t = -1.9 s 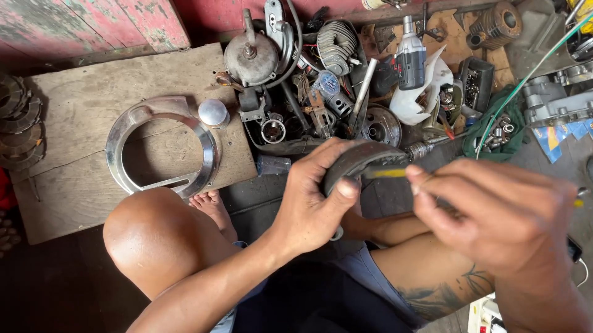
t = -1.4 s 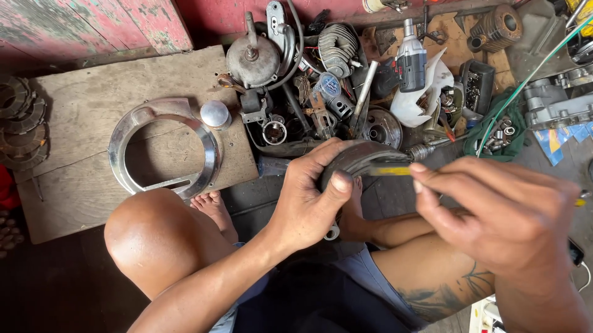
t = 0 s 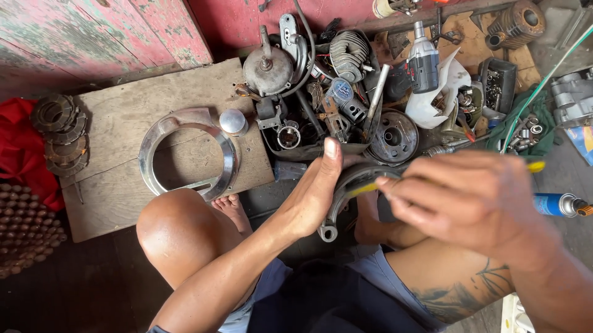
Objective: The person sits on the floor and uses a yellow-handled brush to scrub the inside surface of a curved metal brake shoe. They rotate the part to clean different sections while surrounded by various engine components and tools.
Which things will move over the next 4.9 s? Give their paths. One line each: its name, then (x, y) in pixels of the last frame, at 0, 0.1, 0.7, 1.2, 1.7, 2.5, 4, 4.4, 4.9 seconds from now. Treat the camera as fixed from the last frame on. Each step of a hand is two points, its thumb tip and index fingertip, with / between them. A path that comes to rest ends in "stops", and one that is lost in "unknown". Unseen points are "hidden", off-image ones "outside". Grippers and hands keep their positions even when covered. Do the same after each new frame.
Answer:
curved metal brake shoe: (354, 177) (355, 178) (360, 174) (341, 158) (311, 135) (295, 123) (272, 110) (279, 108) (268, 110)
yellow-handled brush: (417, 181) (426, 188) (414, 196) (390, 188) (353, 210) (336, 195) (319, 180) stops
left hand: (328, 143)/(388, 175) (338, 146)/(393, 176) (340, 161)/(335, 190) (301, 141)/(369, 150) (267, 139)/(321, 111) (240, 135)/(296, 100) (244, 123)/(266, 89) (250, 120)/(277, 91) (239, 117)/(267, 108)
right hand: (383, 190)/(391, 201) (384, 196)/(398, 200) (377, 188)/(385, 198) (378, 191)/(374, 190) (352, 224)/(338, 200) (332, 200)/(325, 183) (325, 201)/(306, 154) (323, 202)/(304, 148) (335, 212)/(309, 161)

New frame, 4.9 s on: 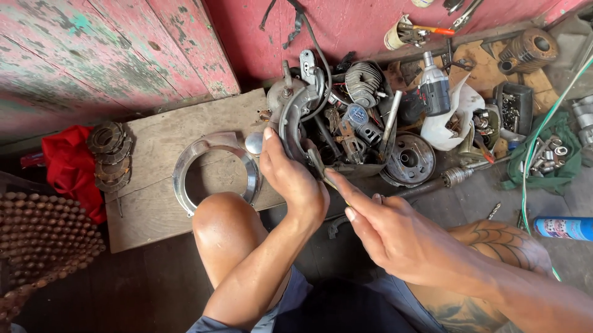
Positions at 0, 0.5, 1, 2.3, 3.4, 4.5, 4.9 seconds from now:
curved metal brake shoe: (291, 128) (291, 127) (289, 133) (295, 129) (314, 126) (363, 168) (378, 156)
yellow-handled brush: (338, 190) (328, 192) (340, 198) (327, 195) (344, 192) (416, 119) (439, 102)
left hand: (266, 134)/(290, 126) (269, 143)/(281, 113) (266, 140)/(281, 114) (273, 141)/(278, 114) (300, 135)/(311, 105) (339, 133)/(399, 144) (402, 210)/(387, 143)
right hand: (350, 218)/(326, 172) (338, 220)/(319, 169) (348, 216)/(314, 176) (334, 211)/(315, 161) (352, 214)/(329, 161) (404, 148)/(398, 136) (426, 129)/(428, 126)

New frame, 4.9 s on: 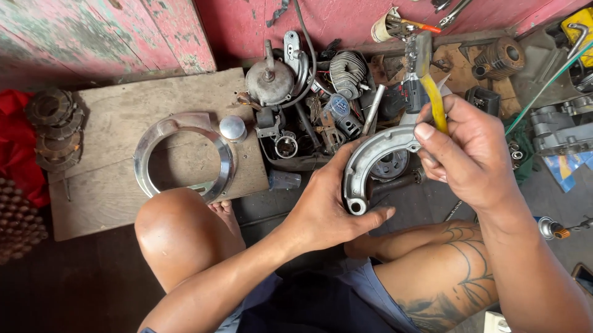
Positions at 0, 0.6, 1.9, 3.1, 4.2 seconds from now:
curved metal brake shoe: (369, 154) (345, 136) (346, 148) (348, 155) (351, 159)
yellow-handled brush: (435, 102) (430, 174) (425, 181) (420, 198) (410, 215)
left hand: (391, 212)/(379, 141) (359, 188)/(338, 139) (344, 194)/(321, 136) (340, 192)/(328, 140) (343, 199)/(330, 143)
right hand: (420, 129)/(421, 126) (436, 186)/(419, 175) (436, 197)/(427, 185) (432, 211)/(426, 203) (418, 228)/(412, 219)

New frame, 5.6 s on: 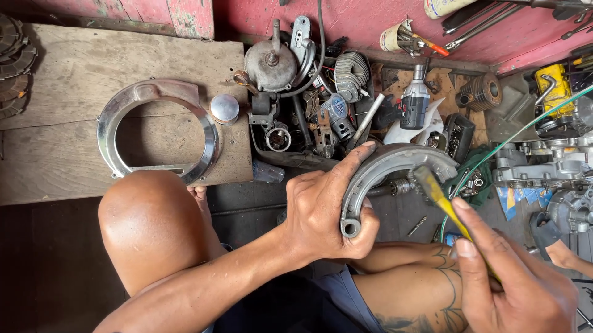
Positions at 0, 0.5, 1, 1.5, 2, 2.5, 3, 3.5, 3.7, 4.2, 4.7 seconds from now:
curved metal brake shoe: (382, 164) (385, 168) (382, 165) (383, 168) (384, 165) (376, 167) (378, 161) (381, 164) (383, 163) (384, 164) (394, 171)
yellow-handled brush: (456, 218) (415, 218) (447, 210) (465, 214) (425, 211) (401, 213) (457, 199) (430, 211) (432, 211) (443, 208) (416, 215)
left hand: (360, 207)/(364, 148) (364, 204)/(367, 152) (364, 204)/(366, 147) (365, 207)/(366, 151) (363, 197)/(366, 150) (360, 194)/(359, 154) (364, 189)/(360, 147) (363, 191)/(363, 151) (364, 193)/(363, 152) (367, 194)/(364, 152) (372, 197)/(380, 156)
right hand: (470, 233)/(464, 202) (434, 243)/(425, 210) (463, 229)/(457, 199) (473, 231)/(477, 204) (457, 248)/(435, 200) (433, 249)/(407, 208) (477, 225)/(470, 194) (456, 228)/(427, 216) (446, 236)/(444, 206) (451, 237)/(455, 203) (463, 243)/(425, 214)

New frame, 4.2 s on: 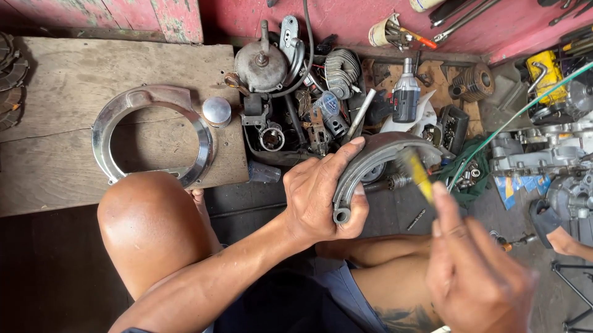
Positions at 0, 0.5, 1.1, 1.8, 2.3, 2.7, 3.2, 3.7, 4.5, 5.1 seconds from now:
curved metal brake shoe: (371, 155) (381, 162) (404, 194) (388, 210) (358, 184) (346, 185) (348, 179) (342, 173) stops
yellow-handled brush: (432, 196) (406, 204) (449, 193) (448, 209) (400, 202) (376, 201) (362, 178) (386, 199) (377, 197) (377, 195)
left hand: (356, 185)/(351, 144) (362, 189)/(366, 148) (395, 215)/(390, 175) (370, 168)/(402, 178) (339, 135)/(383, 142) (317, 133)/(357, 151) (330, 134)/(347, 157) (321, 124)/(329, 161) (314, 126)/(319, 161) (315, 125)/(334, 155)
right hand: (441, 224)/(442, 190) (453, 229)/(415, 202) (423, 206)/(427, 194) (455, 250)/(470, 209) (408, 233)/(410, 195) (384, 230)/(377, 194) (367, 226)/(367, 174) (393, 228)/(390, 185) (381, 219)/(378, 187) (381, 216)/(377, 184)

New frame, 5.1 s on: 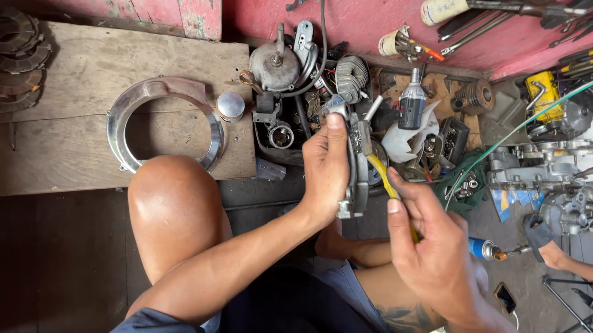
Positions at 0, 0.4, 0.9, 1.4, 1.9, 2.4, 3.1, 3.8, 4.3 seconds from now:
yellow-handled brush: (389, 187) (388, 173) (396, 188) (391, 173) (386, 170) (393, 184) (389, 181) (393, 204) (388, 183)
left hand: (333, 118)/(349, 148) (345, 120)/(353, 153) (343, 122)/(353, 154) (340, 120)/(353, 156) (339, 119)/(352, 152) (339, 130)/(358, 153) (334, 129)/(348, 151) (335, 139)/(358, 122) (331, 132)/(352, 112)
right hand: (392, 207)/(389, 177) (386, 191)/(388, 168) (398, 209)/(393, 187) (391, 189)/(394, 162) (384, 183)/(388, 162) (394, 200)/(391, 180) (388, 194)/(384, 174) (400, 223)/(397, 212) (389, 201)/(390, 197)

